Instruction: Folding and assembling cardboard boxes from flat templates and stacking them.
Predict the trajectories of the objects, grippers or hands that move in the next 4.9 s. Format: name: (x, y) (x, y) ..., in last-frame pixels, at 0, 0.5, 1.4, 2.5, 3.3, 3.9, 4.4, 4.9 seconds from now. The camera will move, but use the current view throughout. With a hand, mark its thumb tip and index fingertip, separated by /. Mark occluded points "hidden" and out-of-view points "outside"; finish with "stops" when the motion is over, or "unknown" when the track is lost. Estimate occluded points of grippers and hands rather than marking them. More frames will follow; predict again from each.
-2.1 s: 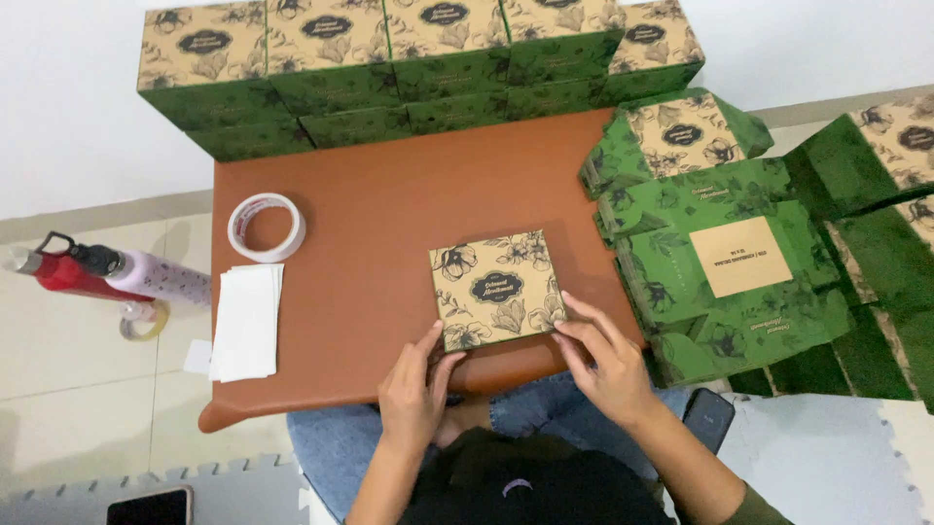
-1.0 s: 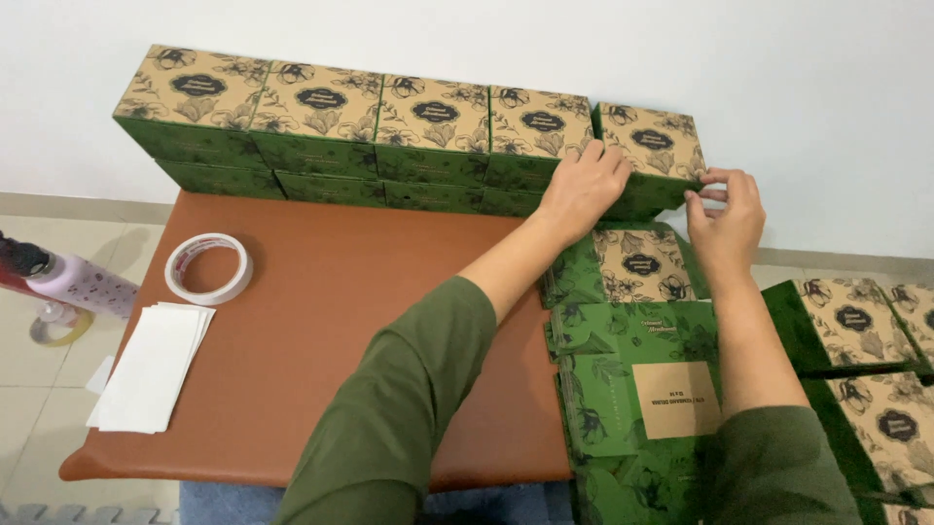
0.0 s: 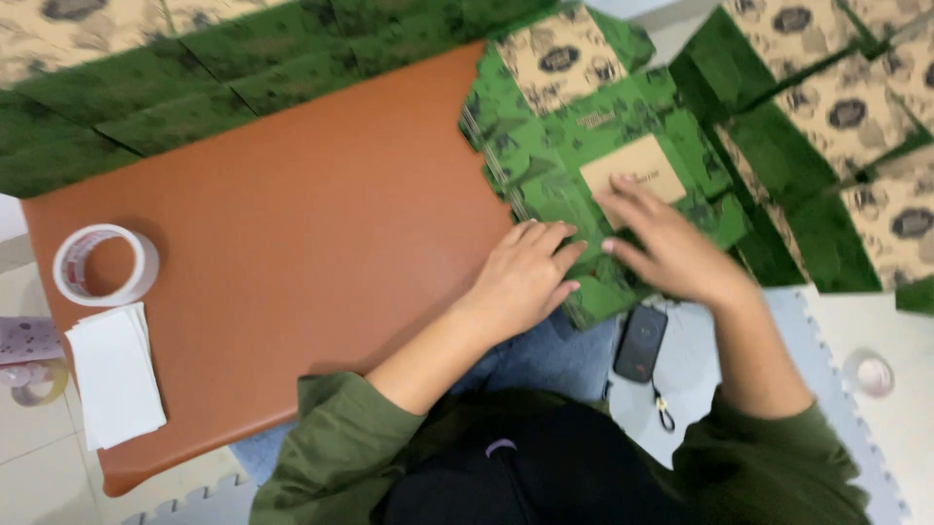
green and tan cardboard box template: (610, 157) (616, 184) (613, 182) (387, 291) (321, 301) (337, 296) (342, 290) (348, 285)
left hand: (571, 288)/(579, 247) (579, 335)/(582, 287) (583, 326)/(584, 259) (408, 476)/(403, 449) (299, 403)/(281, 404) (345, 462)/(299, 382) (259, 348)/(247, 362) (270, 332)/(232, 317)
right hand: (610, 246)/(596, 199) (588, 351)/(595, 289) (626, 308)/(619, 286) (528, 336)/(514, 329) (325, 453)/(305, 384) (469, 373)/(437, 320) (436, 275)/(454, 238) (327, 300)/(309, 267)

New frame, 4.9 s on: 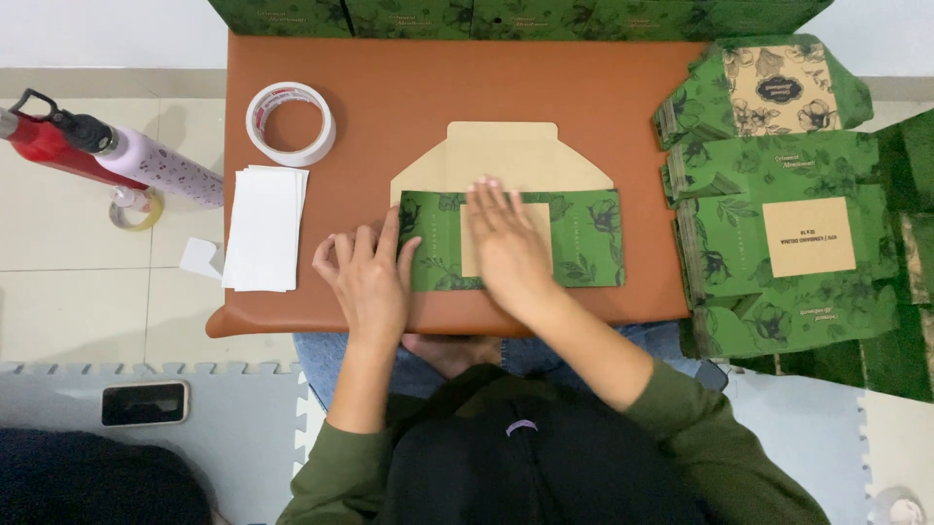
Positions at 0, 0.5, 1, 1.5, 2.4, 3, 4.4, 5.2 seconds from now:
green and tan cardboard box template: (505, 219) (504, 217) (495, 237) (502, 239) (504, 240) (526, 239) (482, 251) (500, 151)
left hand: (418, 235)/(394, 208) (416, 231)/(395, 206) (505, 260)/(452, 195) (516, 268)/(481, 208) (559, 298)/(556, 262) (447, 319)/(442, 266) (458, 319)/(437, 257) (457, 255)/(450, 198)
right hand: (480, 226)/(471, 189) (564, 275)/(539, 237) (516, 323)/(539, 271) (535, 281)/(570, 222) (575, 277)/(596, 260) (644, 249)/(682, 218) (563, 284)/(556, 260) (573, 234)/(570, 196)

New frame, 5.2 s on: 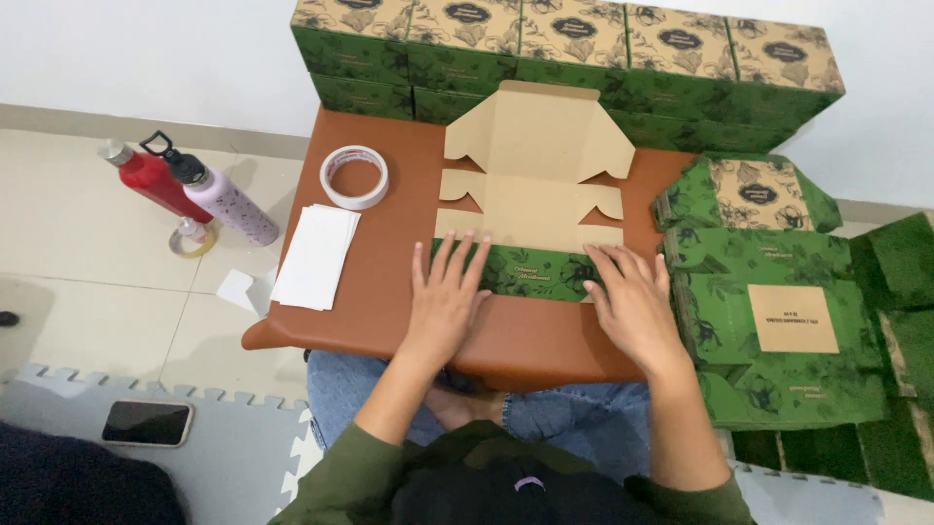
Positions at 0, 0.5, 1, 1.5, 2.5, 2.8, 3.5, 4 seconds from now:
green and tan cardboard box template: (533, 207) (544, 229) (542, 224) (541, 223) (537, 228) (533, 230) (520, 226) (531, 235)
left hand: (486, 291)/(488, 238) (464, 350)/(480, 331) (488, 349)/(479, 333) (543, 339)/(540, 282) (545, 347)/(545, 297) (547, 347)/(545, 300) (533, 330)/(530, 293) (450, 365)/(426, 310)
right hand: (589, 282)/(587, 251) (605, 364)/(596, 334) (573, 372)/(563, 344) (563, 346)/(595, 315) (561, 269)/(560, 238) (565, 256)/(561, 230) (544, 391)/(549, 333) (557, 380)/(559, 341)

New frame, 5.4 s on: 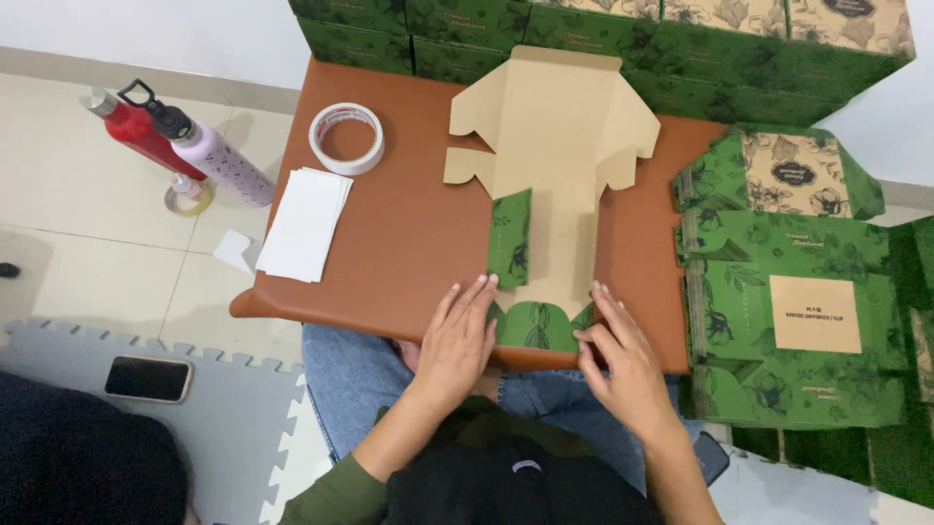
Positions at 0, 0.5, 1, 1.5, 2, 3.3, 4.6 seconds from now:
green and tan cardboard box template: (552, 204) (547, 202) (548, 194) (546, 246) (538, 254) (530, 257) (496, 261)
left hand: (495, 319)/(496, 286) (512, 230)/(491, 193) (514, 191)/(520, 152) (515, 216)/(521, 194) (511, 223)/(496, 193) (434, 222)/(413, 195) (548, 313)/(543, 318)
right hand: (584, 342)/(578, 335) (582, 327)/(575, 319) (595, 278)/(592, 260) (587, 231)/(583, 197) (574, 233)/(560, 210) (676, 290)/(657, 251) (619, 336)/(615, 332)

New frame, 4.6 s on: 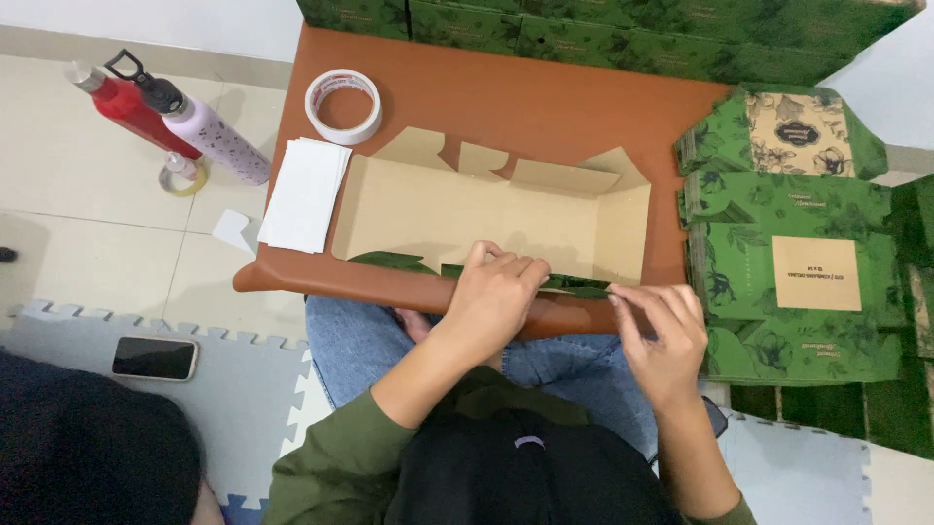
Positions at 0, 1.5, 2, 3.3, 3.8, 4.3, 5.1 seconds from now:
green and tan cardboard box template: (493, 222) (543, 207) (511, 206) (523, 207) (524, 200) (537, 201) (541, 194)
left hand: (545, 271)/(541, 277) (523, 359)/(529, 305) (456, 343)/(457, 324) (480, 280)/(475, 280) (500, 302)/(491, 278) (494, 279)/(489, 281) (468, 281)/(457, 239)
right hand: (615, 293)/(612, 289) (567, 362)/(569, 346) (514, 293)/(513, 288) (502, 260)/(491, 270) (565, 254)/(539, 243) (596, 250)/(578, 254) (557, 252)/(543, 262)

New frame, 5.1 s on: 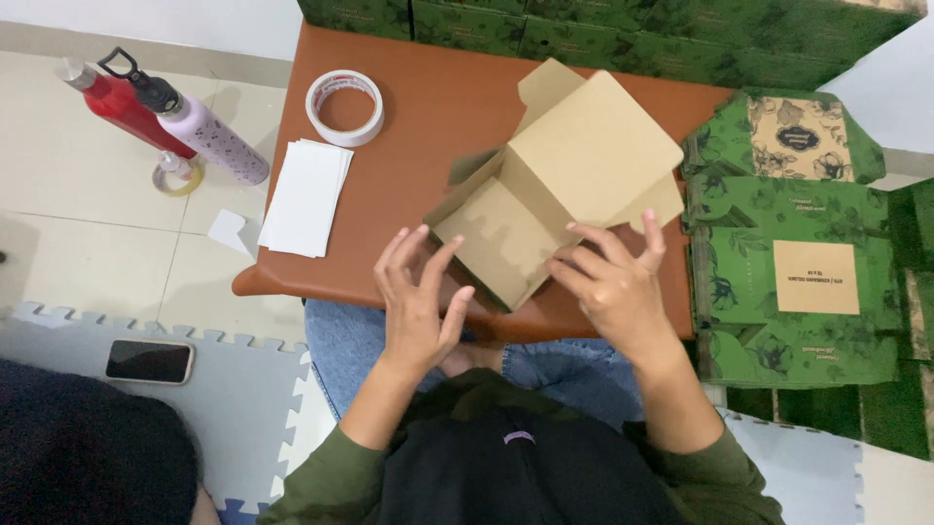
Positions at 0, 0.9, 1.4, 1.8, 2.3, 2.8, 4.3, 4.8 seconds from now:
green and tan cardboard box template: (547, 197) (578, 181) (567, 182) (571, 183) (562, 182) (552, 167) stops
white paper sheet: (304, 198) (304, 198) (304, 198) (304, 198) (304, 198) (304, 198) (537, 227) (549, 213)
left hand: (472, 286)/(461, 243) (518, 233)/(520, 239) (533, 244)/(525, 246) (497, 246)/(522, 231) (517, 304)/(520, 272) (248, 274)/(233, 237) (471, 242)/(433, 177) (515, 213)/(523, 222)
right hand: (563, 256)/(548, 266) (573, 279)/(558, 254) (564, 278)/(549, 257) (540, 288)/(538, 258) (570, 297)/(586, 251) (317, 264)/(293, 246) (583, 226)/(622, 202) (579, 205)/(570, 209)

